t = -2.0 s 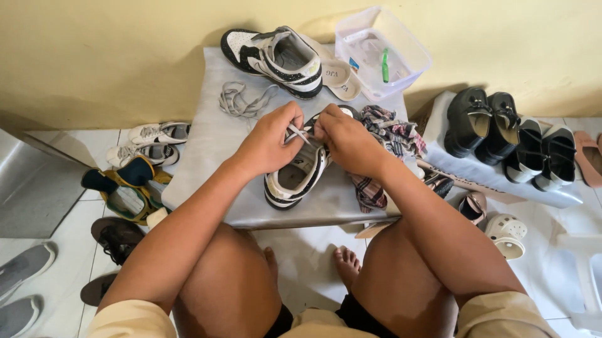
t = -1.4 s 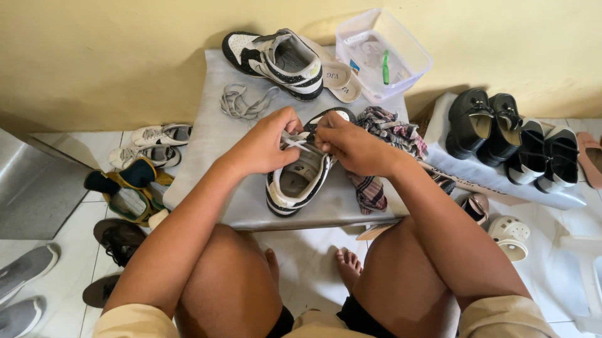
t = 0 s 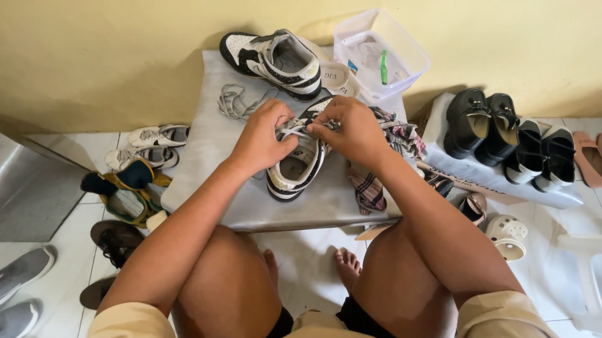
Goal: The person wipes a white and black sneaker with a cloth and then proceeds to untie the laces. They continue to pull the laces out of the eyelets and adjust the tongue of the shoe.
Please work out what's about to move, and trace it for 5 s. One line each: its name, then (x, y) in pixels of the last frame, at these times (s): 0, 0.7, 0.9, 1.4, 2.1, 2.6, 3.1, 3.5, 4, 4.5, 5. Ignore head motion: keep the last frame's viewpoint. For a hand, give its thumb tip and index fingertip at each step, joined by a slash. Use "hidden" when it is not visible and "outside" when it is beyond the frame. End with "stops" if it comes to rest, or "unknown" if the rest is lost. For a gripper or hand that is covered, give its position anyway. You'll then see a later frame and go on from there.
white and black sneaker: (303, 150) (304, 148) (305, 148) (305, 149) (304, 148) (303, 149) (302, 150) (302, 152) (304, 151) (310, 156) (313, 159)
gray shoelace: (300, 132) (301, 131) (304, 129) (305, 130) (322, 128) (321, 132) (313, 129) (313, 128) (311, 131) (279, 134) (305, 129)
left hand: (292, 139)/(277, 129) (293, 137)/(278, 134) (292, 137)/(279, 133) (292, 135)/(279, 131) (293, 140)/(301, 129) (304, 143)/(311, 139) (303, 134)/(310, 134) (305, 139)/(307, 135) (304, 144)/(297, 139) (273, 112)/(269, 106) (300, 138)/(303, 121)
right hand: (313, 128)/(318, 128) (317, 134)/(318, 134) (323, 127)/(319, 132) (320, 131)/(322, 132) (342, 131)/(340, 126) (332, 139)/(323, 127) (324, 142)/(315, 131) (319, 139)/(317, 139) (314, 139)/(321, 138) (325, 142)/(324, 143) (320, 134)/(324, 134)

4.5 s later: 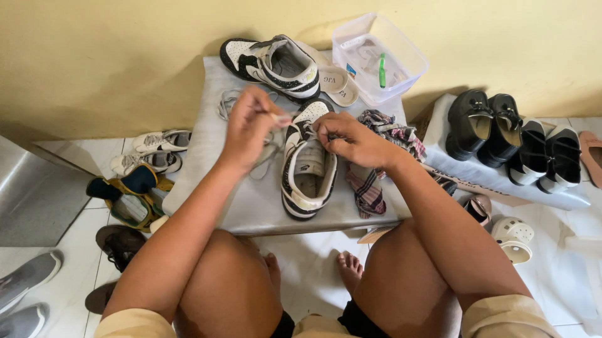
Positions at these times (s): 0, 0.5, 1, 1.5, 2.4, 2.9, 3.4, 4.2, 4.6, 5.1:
gray shoelace: (277, 137) (304, 131) (308, 135) (311, 132) (322, 143) (314, 138) (305, 138) (297, 130) (315, 134) (303, 122)
left hand: (271, 116)/(267, 110) (299, 141)/(302, 124) (305, 160)/(304, 139) (302, 161)/(301, 142) (301, 161)/(311, 144) (317, 149)/(313, 146) (297, 129)/(302, 133) (306, 132)/(301, 119) (310, 151)/(312, 143) (291, 114)/(296, 112)
right hand: (324, 144)/(323, 145) (319, 137)/(323, 136) (316, 137)/(318, 139) (314, 128)/(320, 139) (317, 118)/(318, 119) (313, 173)/(321, 143) (324, 172)/(321, 145) (321, 164)/(322, 143) (324, 165)/(322, 143) (333, 162)/(326, 142)

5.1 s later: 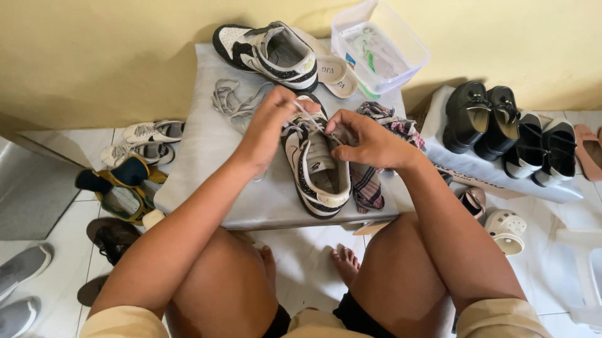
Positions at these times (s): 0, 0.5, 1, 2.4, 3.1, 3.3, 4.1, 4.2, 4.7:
gray shoelace: (305, 115) (267, 117) (300, 128) (323, 137) (320, 140) (325, 132) (306, 122) (307, 123) (305, 140)
left hand: (292, 106)/(298, 105) (181, 75)/(184, 75) (285, 109)/(238, 60) (320, 131)/(313, 140) (313, 121)/(311, 124) (320, 129)/(313, 133) (295, 106)/(296, 103) (292, 116)/(301, 109) (321, 155)/(308, 144)
right hand: (334, 156)/(328, 136) (335, 156)/(329, 135) (333, 156)/(328, 141) (333, 152)/(330, 133) (322, 148)/(331, 138) (329, 136)/(339, 131) (338, 131)/(342, 123) (339, 132)/(336, 118) (319, 142)/(317, 130)

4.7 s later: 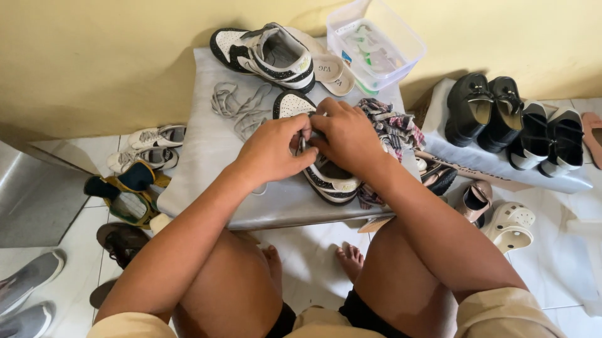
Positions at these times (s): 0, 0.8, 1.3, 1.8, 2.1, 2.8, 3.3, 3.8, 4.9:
gray shoelace: (302, 139) (302, 133) (301, 129) (322, 118) (308, 125) (325, 121) (316, 129) (302, 122) (303, 129)
left hand: (317, 153)/(304, 143) (295, 147)/(291, 141) (294, 148)/(291, 141) (293, 147)/(291, 141) (294, 147)/(292, 141) (291, 145)/(290, 141) (292, 148)/(292, 141) (294, 152)/(291, 139) (273, 148)/(275, 135)
right hand: (316, 140)/(313, 128) (303, 139)/(304, 134) (300, 137)/(303, 138) (365, 87)/(362, 87) (315, 132)/(315, 122) (359, 94)/(355, 102) (354, 97)/(369, 76) (301, 145)/(302, 142) (317, 128)/(318, 128)

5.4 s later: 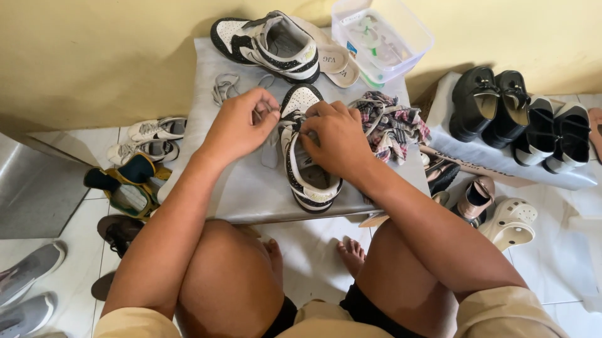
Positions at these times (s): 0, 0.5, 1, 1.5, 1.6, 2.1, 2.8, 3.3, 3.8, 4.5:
gray shoelace: (285, 124) (296, 126) (300, 122) (303, 122) (303, 121) (316, 116) (313, 126) (311, 123) (320, 125) (290, 123)
left hand: (274, 120)/(275, 111) (304, 150)/(296, 130) (297, 149)/(297, 132) (297, 149)/(296, 130) (296, 148)/(295, 128) (297, 144)/(298, 114) (299, 142)/(301, 129) (314, 135)/(290, 134) (309, 124)/(309, 130) (254, 83)/(267, 87)
right hand: (304, 139)/(306, 136) (306, 143)/(310, 139) (308, 141)/(316, 141) (311, 145)/(323, 143) (312, 146)/(324, 144) (332, 105)/(328, 112) (312, 151)/(317, 120) (322, 145)/(318, 119) (324, 144)/(319, 120) (323, 144)/(309, 119)

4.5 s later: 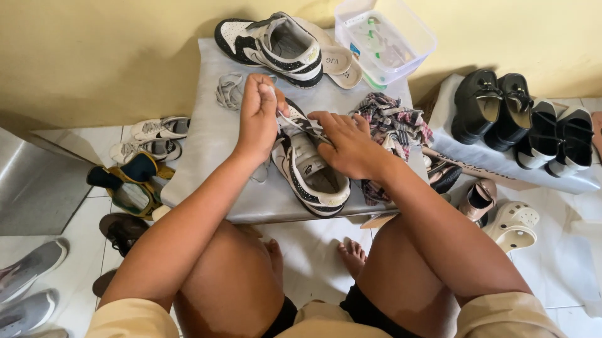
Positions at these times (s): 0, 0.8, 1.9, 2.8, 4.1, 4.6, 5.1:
gray shoelace: (293, 124) (302, 123) (254, 114) (306, 122) (287, 110) (265, 114) (294, 118)
left hand: (259, 84)/(271, 89) (304, 129)/(302, 123) (190, 67)/(200, 70) (310, 128)/(304, 127) (262, 88)/(265, 93) (198, 74)/(202, 73) (287, 110)/(293, 105)
right hand: (325, 145)/(311, 120) (323, 138)/(316, 112) (325, 138)/(318, 114) (323, 135)/(318, 115) (331, 120)/(330, 114) (328, 122)/(325, 112) (326, 127)/(325, 112)

